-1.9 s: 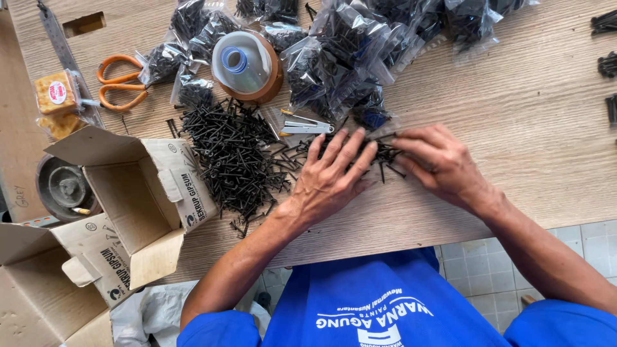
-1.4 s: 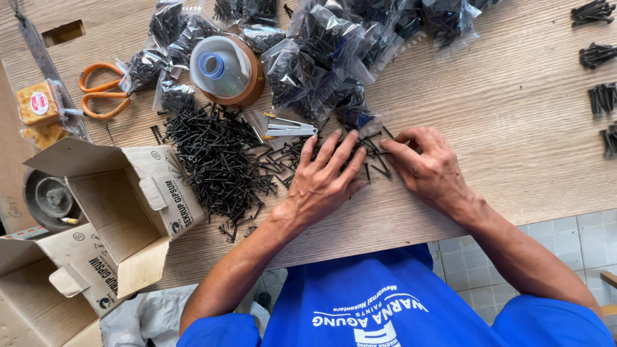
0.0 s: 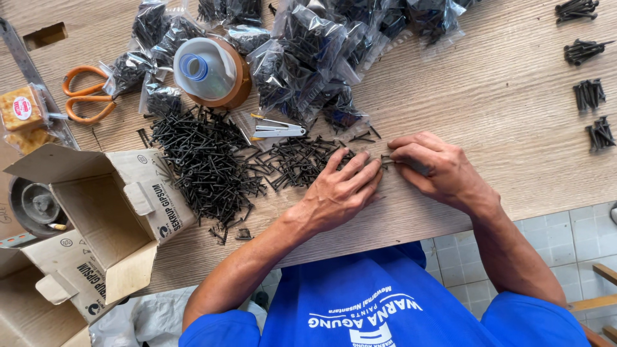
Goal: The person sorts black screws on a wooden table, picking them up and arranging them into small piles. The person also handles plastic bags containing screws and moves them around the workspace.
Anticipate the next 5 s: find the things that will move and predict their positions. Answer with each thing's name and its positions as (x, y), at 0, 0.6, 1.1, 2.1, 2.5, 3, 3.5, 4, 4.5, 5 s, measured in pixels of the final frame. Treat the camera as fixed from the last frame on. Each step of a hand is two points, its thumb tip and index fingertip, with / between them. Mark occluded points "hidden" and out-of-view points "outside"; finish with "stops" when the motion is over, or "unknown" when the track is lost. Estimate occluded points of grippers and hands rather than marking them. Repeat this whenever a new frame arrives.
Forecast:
bunch of black screws: hidden hidden (387, 164) (381, 166) (380, 167) (389, 173) (392, 174) (395, 176) (422, 153) (422, 153)
left hand: (381, 192)/(379, 174) (379, 191)/(383, 173) (379, 190)/(382, 172) (376, 190)/(381, 175) (375, 191)/(383, 174) (383, 192)/(387, 184) (390, 193)/(398, 178) (388, 202)/(386, 186) (341, 173)/(355, 167) (337, 192)/(337, 187)
right hand: (396, 164)/(393, 159) (378, 136)/(375, 129) (385, 128)/(392, 125) (391, 148)/(399, 148) (393, 165)/(388, 162) (378, 138)/(381, 136) (397, 161)/(393, 155) (396, 177)/(396, 169) (423, 158)/(425, 138) (378, 156)/(387, 154)

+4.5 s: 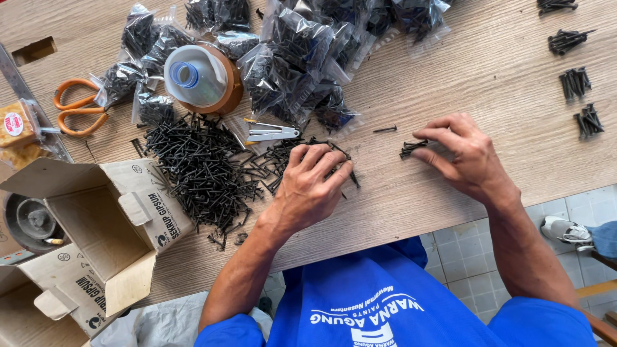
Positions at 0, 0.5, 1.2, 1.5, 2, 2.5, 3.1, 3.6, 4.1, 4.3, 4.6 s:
left hand: (335, 172)/(348, 165) (332, 191)/(331, 186) (340, 192)/(353, 177) (350, 188)/(354, 178) (359, 190)/(368, 173) (358, 183)/(370, 161) (354, 176)/(371, 162) (357, 189)/(368, 165) (361, 189)/(361, 186) (360, 187)/(360, 186) (358, 182)/(361, 181)
right hand: (415, 153)/(416, 134) (371, 154)/(380, 151) (366, 184)/(366, 169) (368, 183)/(368, 178) (373, 185)/(375, 175) (371, 199)/(378, 184) (377, 189)/(375, 184) (370, 184)/(372, 177) (351, 157)/(356, 154) (356, 158)/(360, 154) (374, 179)/(378, 175)

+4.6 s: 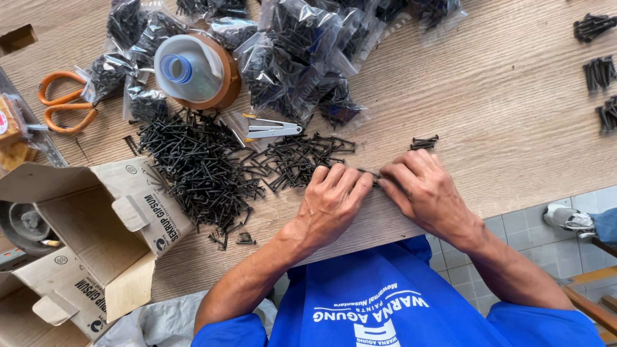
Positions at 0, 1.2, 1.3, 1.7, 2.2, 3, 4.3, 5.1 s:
bunch of black screws: (423, 143) (382, 187) (383, 184) (414, 137) (434, 89) outside outside outside
left hand: (364, 182)/(367, 180) (368, 190)/(379, 159) (370, 190)/(380, 160) (378, 198)/(392, 167) (366, 172)/(365, 157) (357, 167)/(355, 149) (340, 172)/(338, 166) (363, 177)/(361, 176)
right hand: (381, 177)/(385, 173) (379, 196)/(376, 179) (380, 194)/(381, 170) (420, 142)/(418, 130) (434, 97)/(432, 76) outside (376, 157)/(374, 152) (382, 180)/(372, 175)

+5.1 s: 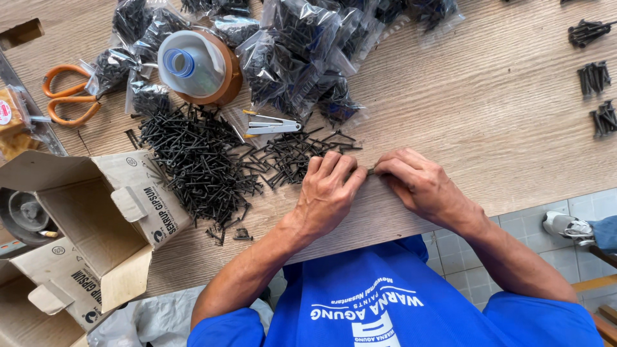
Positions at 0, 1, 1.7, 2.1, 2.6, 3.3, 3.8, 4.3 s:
left hand: (364, 172)/(362, 172) (355, 175)/(364, 182) (361, 175)/(365, 180) (360, 176)/(366, 180) (362, 176)/(365, 180) (354, 184)/(357, 162) (355, 184)/(356, 160) (364, 180)/(360, 179)
right hand: (382, 176)/(372, 171) (363, 148)/(358, 147) (377, 151)/(374, 143) (368, 150)/(365, 148) (375, 153)/(369, 148) (376, 158)/(367, 152) (374, 163)/(373, 155) (382, 167)/(378, 167)

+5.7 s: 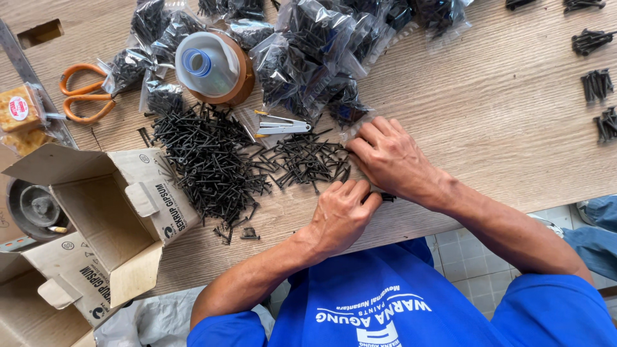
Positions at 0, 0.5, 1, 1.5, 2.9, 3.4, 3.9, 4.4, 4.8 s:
bunch of black screws: (386, 197) (387, 197) (384, 193) (385, 193) (391, 197) (392, 194) (395, 182) (401, 169) (504, 64)
left hand: (374, 196)/(370, 204) (376, 195)/(370, 203) (371, 191)/(369, 195) (372, 188)/(368, 194) (379, 190)/(376, 197) (386, 198)/(385, 180) (382, 192)/(389, 172) (393, 187)/(399, 177) (464, 144)/(464, 118)
right hand: (351, 152)/(358, 150) (354, 158)/(364, 156) (383, 173)/(385, 168) (397, 170)/(395, 166) (392, 161)/(391, 159) (392, 205)/(393, 168) (395, 192)/(392, 167) (409, 175)/(405, 173) (497, 66)/(505, 64)

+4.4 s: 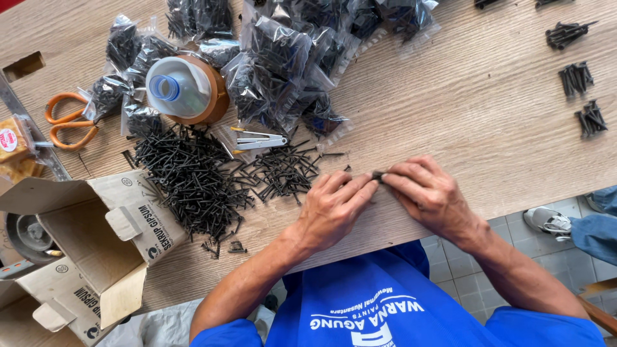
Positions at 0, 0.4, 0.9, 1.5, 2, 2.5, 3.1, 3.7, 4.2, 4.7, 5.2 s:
bunch of black screws: (379, 176) (478, 63) (498, 28) stops
bunch of black screws: hidden hidden hidden hidden hidden (340, 183) (339, 206) (334, 211) stops
left hand: (370, 196)/(376, 185) (442, 148)/(440, 121) (456, 88)/(483, 43) (434, 90)/(466, 50) (318, 191)/(316, 180) (338, 192)/(333, 190) (326, 210)/(332, 209) (324, 216)/(329, 213) (323, 217)/(318, 199) (325, 216)/(327, 212) (325, 215)/(328, 213)
right hand: (388, 182)/(384, 180) (472, 65)/(481, 62) (499, 33)/(505, 24) (521, 38)/(505, 34) (343, 179)/(339, 173) (362, 180)/(364, 182) (348, 172)/(356, 171) (323, 183)/(323, 181) (334, 214)/(334, 206) (328, 174)/(324, 169) (345, 168)/(343, 160)

